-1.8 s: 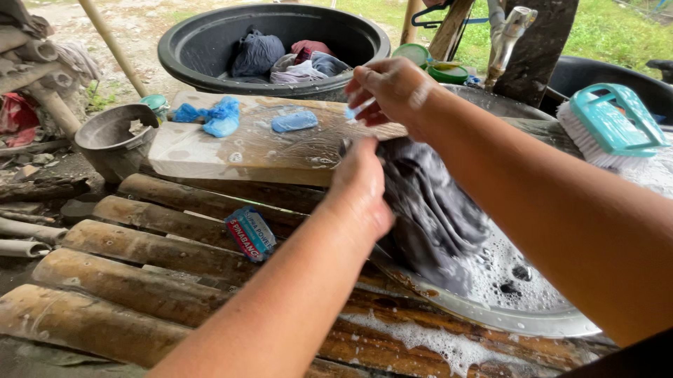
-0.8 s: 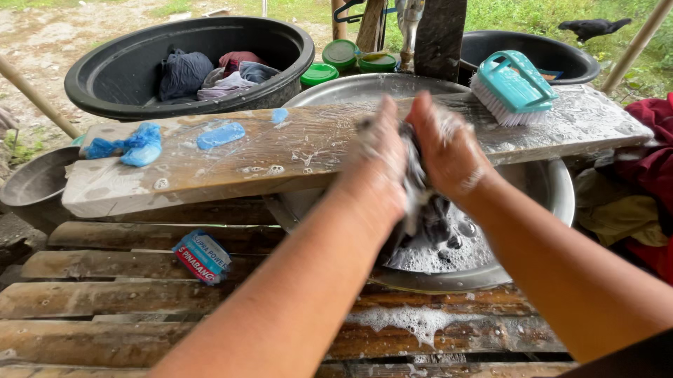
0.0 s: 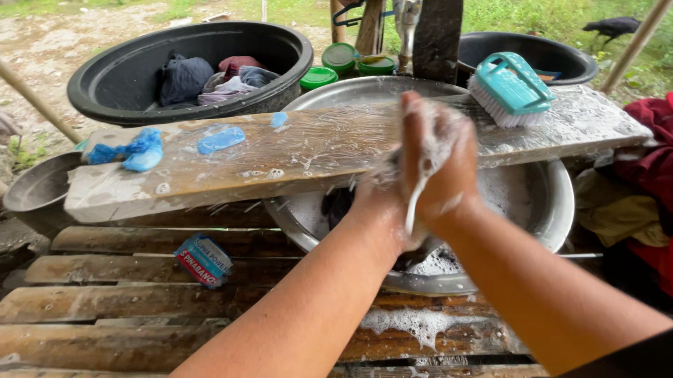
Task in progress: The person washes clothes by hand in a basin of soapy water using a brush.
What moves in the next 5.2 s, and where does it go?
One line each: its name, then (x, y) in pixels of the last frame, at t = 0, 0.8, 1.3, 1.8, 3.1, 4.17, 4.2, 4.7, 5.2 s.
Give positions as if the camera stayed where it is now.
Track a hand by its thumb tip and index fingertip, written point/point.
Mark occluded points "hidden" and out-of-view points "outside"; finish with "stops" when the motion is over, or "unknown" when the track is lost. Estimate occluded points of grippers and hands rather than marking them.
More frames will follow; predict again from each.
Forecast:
dark grey garment: (405, 210) (427, 205) (437, 162) (424, 220) (409, 208) (442, 209) (432, 204) (426, 202) (430, 206)
left hand: (416, 146)/(435, 144) (413, 143)/(427, 155) (302, 105)/(310, 99) (407, 159)/(419, 171) (384, 86)/(406, 95) (426, 108)/(442, 127) (420, 97)/(433, 116) (452, 90)/(481, 102) (442, 113)/(448, 132)
right hand: (412, 109)/(409, 147) (432, 168)/(429, 147) (593, 97)/(569, 97) (416, 133)/(417, 153) (391, 148)/(382, 148) (462, 88)/(433, 106) (453, 98)/(427, 114) (464, 74)/(450, 85) (439, 90)/(438, 119)

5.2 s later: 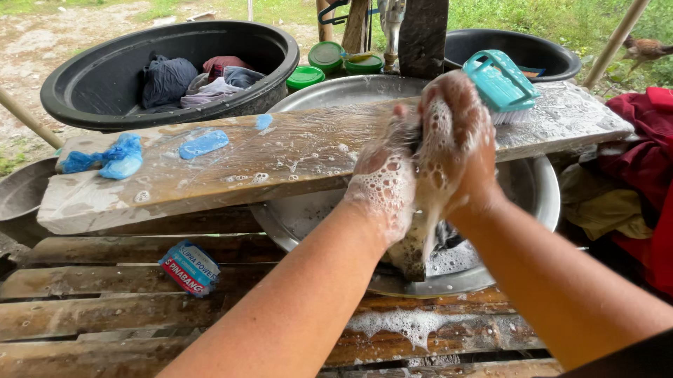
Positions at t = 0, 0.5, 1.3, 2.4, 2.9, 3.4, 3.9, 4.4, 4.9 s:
dark grey garment: (419, 205) (455, 160) (410, 185) (430, 207) (395, 179) (469, 157) (422, 210) (427, 182) (399, 207)
left hand: (427, 110)/(434, 129) (414, 84)/(434, 114) (353, 62)/(403, 96) (416, 123)/(435, 150) (368, 67)/(386, 92) (417, 108)/(428, 122) (428, 131)/(448, 150) (418, 121)/(423, 132) (411, 118)/(452, 143)
right hand: (423, 86)/(423, 116) (490, 22)/(495, 14) (450, 106)/(438, 113) (428, 108)/(432, 123) (402, 192)/(393, 173) (542, 34)/(535, 40) (425, 149)/(425, 164) (463, 108)/(460, 118) (395, 142)/(407, 144)

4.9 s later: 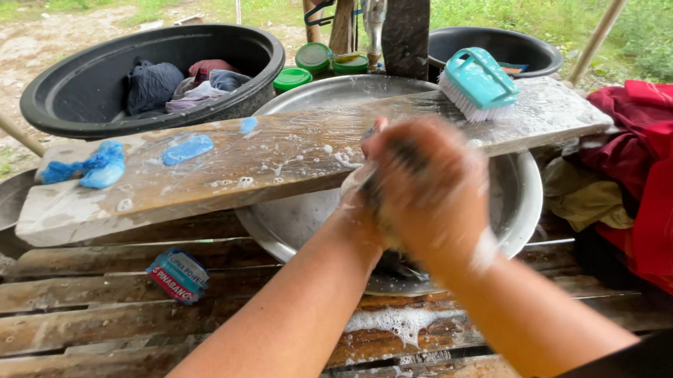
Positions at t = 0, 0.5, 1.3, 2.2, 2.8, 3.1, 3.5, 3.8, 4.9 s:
dark grey garment: (387, 205) (418, 203) (389, 184) (551, 153) (486, 151) (537, 171) (438, 164) (433, 150) (361, 172)
left hand: (396, 117)/(439, 140) (409, 125)/(433, 151) (388, 122)/(419, 143) (565, 112)/(577, 132) (461, 103)/(478, 107) (545, 108)/(571, 135) (325, 89)/(340, 112) (264, 66)/(301, 74) (406, 112)/(427, 128)
right hand: (379, 141)/(391, 143) (415, 138)/(423, 149) (397, 151)/(399, 148) (427, 149)/(419, 150) (486, 96)/(460, 96) (470, 117)/(452, 118) (518, 106)/(485, 110) (527, 72)/(512, 75) (420, 108)/(407, 127)

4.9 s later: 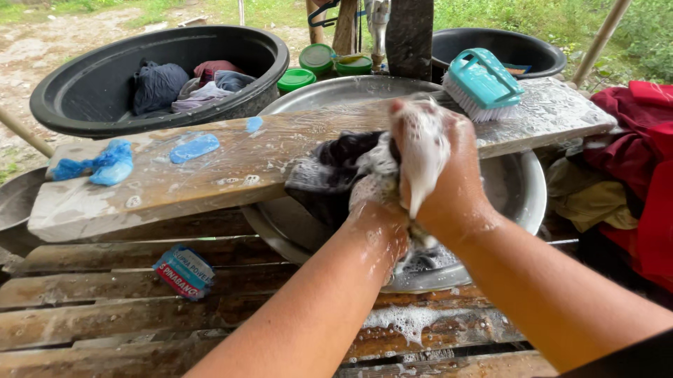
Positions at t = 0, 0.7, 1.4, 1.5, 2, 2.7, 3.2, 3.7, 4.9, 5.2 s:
dark grey garment: (363, 173) (413, 159) (403, 131) (408, 138) (404, 147) (391, 135) (370, 138) (371, 174) (408, 210) (397, 174)
left hand: (408, 114)/(428, 129) (382, 109)/(366, 118) outside/(387, 51) (294, 65)/(342, 78) (373, 91)/(424, 103) (307, 8)/(341, 38) (282, 14)/(322, 30) (378, 87)/(406, 117) (390, 122)/(405, 134) (391, 76)/(420, 115)
right hand: (421, 109)/(408, 128) (414, 110)/(406, 107) (473, 59)/(472, 80) (483, 45)/(483, 57) (428, 96)/(420, 77) (478, 69)/(474, 71) (405, 119)/(406, 117) (372, 107)/(386, 147) (391, 98)/(399, 126) (428, 75)/(425, 107)

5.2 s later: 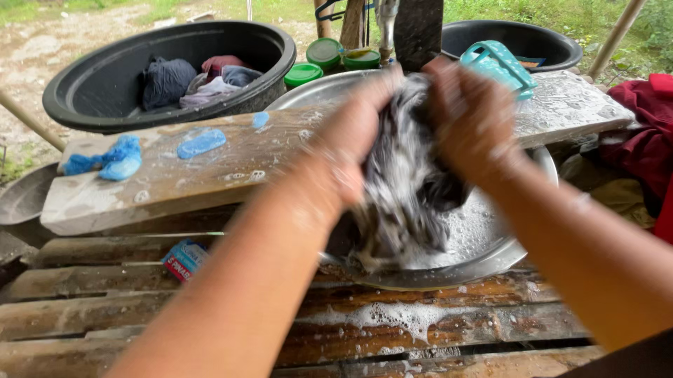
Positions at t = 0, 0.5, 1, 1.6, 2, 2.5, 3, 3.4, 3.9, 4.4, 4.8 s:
dark grey garment: (405, 173) (370, 162) (380, 165) (348, 170) (345, 168) (364, 179) (363, 176) (369, 167) (357, 172) stops
blue soap bar: (201, 143) (201, 143) (201, 143) (201, 143) (201, 141) (255, 138) (313, 134) (364, 131) hidden hidden hidden
left hand: (399, 74)/(428, 112) (338, 80)/(363, 93) (379, 105)/(412, 99) (228, 111)/(196, 118) (204, 156)/(191, 147) (342, 144)/(336, 101) (329, 155)/(317, 122) (321, 145)/(309, 126) (351, 163)/(323, 127) (352, 200)/(309, 123) (350, 201)/(310, 124)
right hand: (436, 72)/(433, 105) (401, 143)/(399, 137) (366, 104)/(394, 78) (421, 140)/(411, 121) (413, 135)/(412, 122) (364, 96)/(353, 94) (340, 140)/(340, 116) (333, 157)/(332, 128) (391, 118)/(393, 115) (358, 136)/(358, 115) (368, 139)/(377, 114)

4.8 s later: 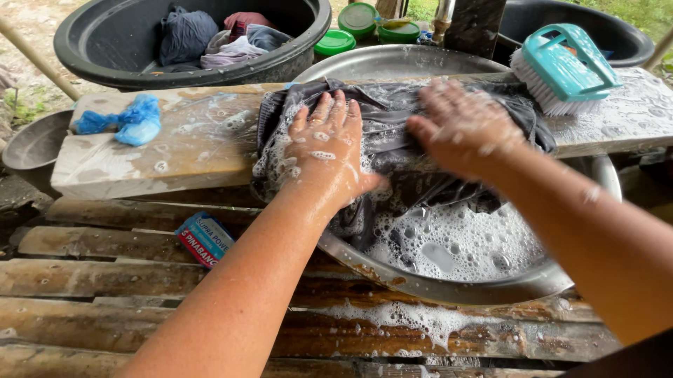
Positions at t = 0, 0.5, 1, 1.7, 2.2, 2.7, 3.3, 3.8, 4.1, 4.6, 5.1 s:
dark grey garment: (397, 158) (395, 158) (395, 152) (390, 154) (380, 152) (395, 155) (411, 149) (419, 149) (392, 163) (405, 147) (412, 154)
blue soap bar: hidden (429, 117) hidden hidden (229, 81) (230, 112) stops
teal scrub brush: (564, 68) (564, 68) (564, 68) (564, 68) (564, 68) (564, 68) (540, 36) (560, 81) (419, 119) (504, 87) (552, 73)
left hand: (385, 189)/(350, 98) (387, 189)/(350, 98) (383, 187)/(352, 100) (429, 117)/(414, 71) (247, 81)/(243, 67) (329, 120)/(303, 121) (346, 105)/(334, 109) (324, 96)/(321, 96) (318, 101)/(315, 99) (323, 108)/(321, 105) (366, 130)/(334, 122)
right hand: (412, 123)/(424, 94) (448, 94)/(436, 83) (408, 91)/(421, 71) (416, 13)/(388, 74) (391, 120)/(396, 89) (457, 112)/(440, 108) (505, 96)/(548, 69) (519, 147)/(506, 108) (437, 107)/(430, 91) (512, 76)/(510, 85) (538, 118)/(543, 44)

